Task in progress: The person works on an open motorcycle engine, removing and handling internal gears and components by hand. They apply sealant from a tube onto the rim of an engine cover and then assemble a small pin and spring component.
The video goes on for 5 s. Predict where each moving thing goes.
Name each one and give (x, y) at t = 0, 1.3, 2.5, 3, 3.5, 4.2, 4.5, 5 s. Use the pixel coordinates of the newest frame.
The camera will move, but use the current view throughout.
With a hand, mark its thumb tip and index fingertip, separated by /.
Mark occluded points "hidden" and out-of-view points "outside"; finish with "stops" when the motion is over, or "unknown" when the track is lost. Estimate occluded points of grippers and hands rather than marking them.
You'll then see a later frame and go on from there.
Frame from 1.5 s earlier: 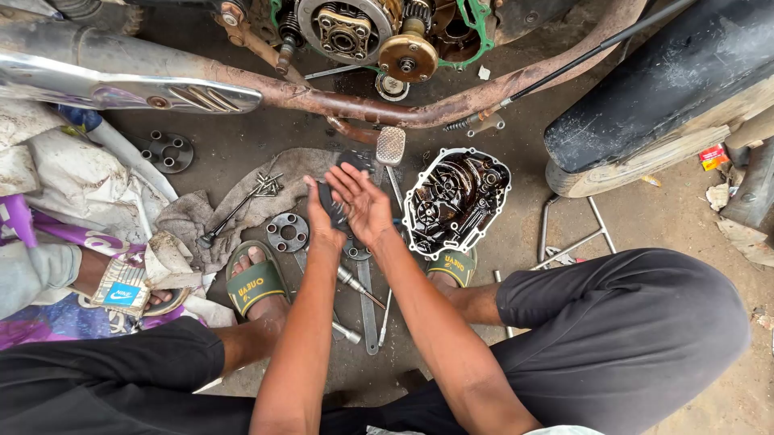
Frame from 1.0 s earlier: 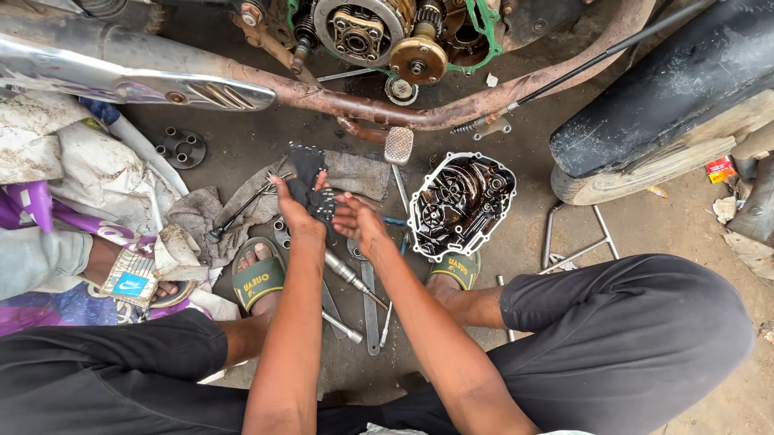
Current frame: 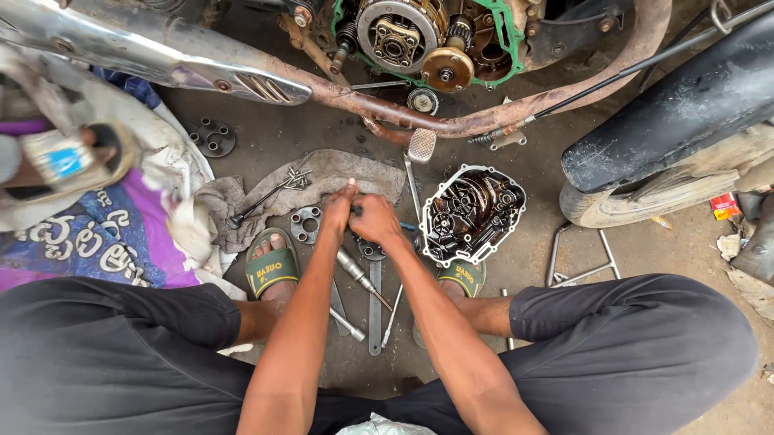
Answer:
black cloth with white dots: (357, 210) (438, 138) (439, 121) (432, 137) (438, 136) stops
left hand: (353, 179)/(356, 186) (389, 29)/(377, 24) (399, 8)/(369, 6) (392, 39)/(363, 20) (396, 31)/(370, 16) (394, 24)/(372, 13) (401, 41)/(368, 18) (401, 37)/(367, 23)
right hand: (356, 220)/(352, 208) (436, 155)/(414, 124) (433, 145)/(413, 116) (428, 162)/(402, 136) (432, 161)/(405, 135) (431, 154)/(409, 125) stops

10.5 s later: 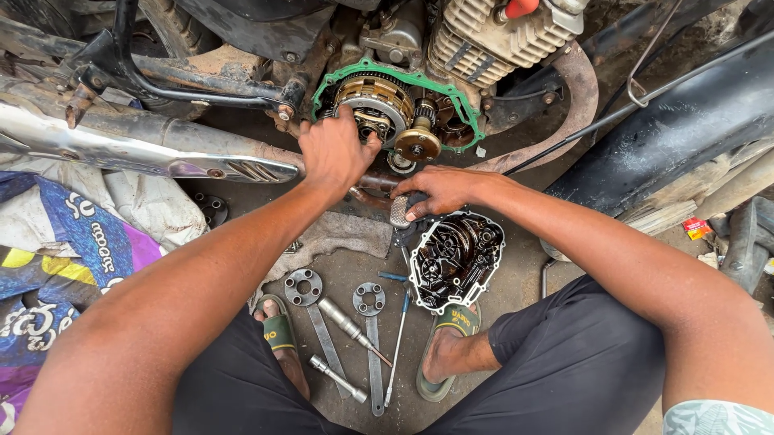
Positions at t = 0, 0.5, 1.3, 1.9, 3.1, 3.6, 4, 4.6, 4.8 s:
black cloth with white dots: (415, 201) (415, 201) (416, 202) (416, 201) (416, 202) (409, 165) (401, 130) stops
left hand: (373, 137)/(344, 123) (354, 136)/(335, 117) (371, 137)/(339, 134) (369, 134)/(339, 129) (365, 140)/(338, 136) (367, 145)/(338, 142) (368, 145)/(320, 107) (368, 148)/(318, 118) (369, 149)/(322, 115)
right hand: (410, 221)/(392, 197) (408, 221)/(393, 197) (413, 223)/(393, 198) (413, 227)/(392, 201) (415, 229)/(391, 202) (384, 210)/(414, 189) (384, 152)/(410, 89) (383, 151)/(400, 82) (383, 150)/(398, 76)

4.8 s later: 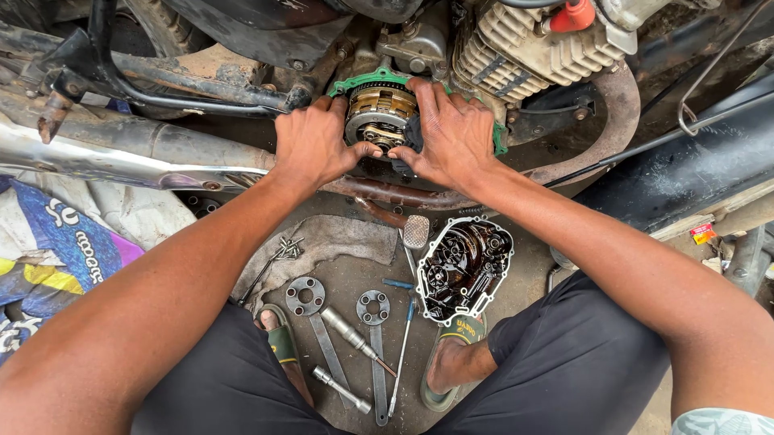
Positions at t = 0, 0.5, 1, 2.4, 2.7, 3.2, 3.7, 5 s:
black cloth with white dots: (411, 135) (411, 138) (410, 133) (404, 243) (403, 236) stops
left hand: (380, 155)/(333, 117) (375, 156)/(333, 126) (376, 153)/(336, 124) (376, 144)/(335, 124) (381, 140)/(338, 121) (385, 143)/(341, 114) (386, 148)/(343, 104) (386, 143)/(343, 103)
right hand: (395, 157)/(415, 82) (397, 156)/(414, 91) (394, 153)/(414, 94) (416, 256)/(395, 224) (416, 250)/(393, 221) (412, 247)/(387, 216) stops

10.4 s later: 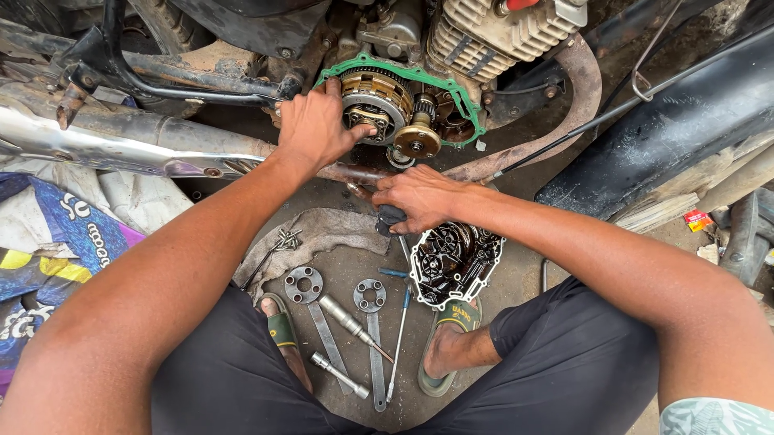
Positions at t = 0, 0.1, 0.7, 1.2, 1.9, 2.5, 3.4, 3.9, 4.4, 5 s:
black cloth with white dots: (391, 219) (390, 219) (391, 219) (391, 219) (390, 220) (391, 219) (391, 222) (388, 222) (389, 228) (425, 215)
left hand: (373, 133)/(327, 90) (373, 136)/(327, 89) (374, 136)/(327, 85) (373, 128)/(330, 84) (375, 138)/(330, 89) (364, 133)/(331, 83) (356, 120)/(332, 101) unknown
right hand: (398, 235)/(380, 203) (398, 235)/(380, 204) (398, 235)/(379, 204) (399, 235)/(381, 204) (398, 236)/(381, 204) (399, 235)/(380, 204) (403, 235)/(381, 208) (401, 235)/(378, 207) (403, 235)/(377, 224) (414, 199)/(405, 189)

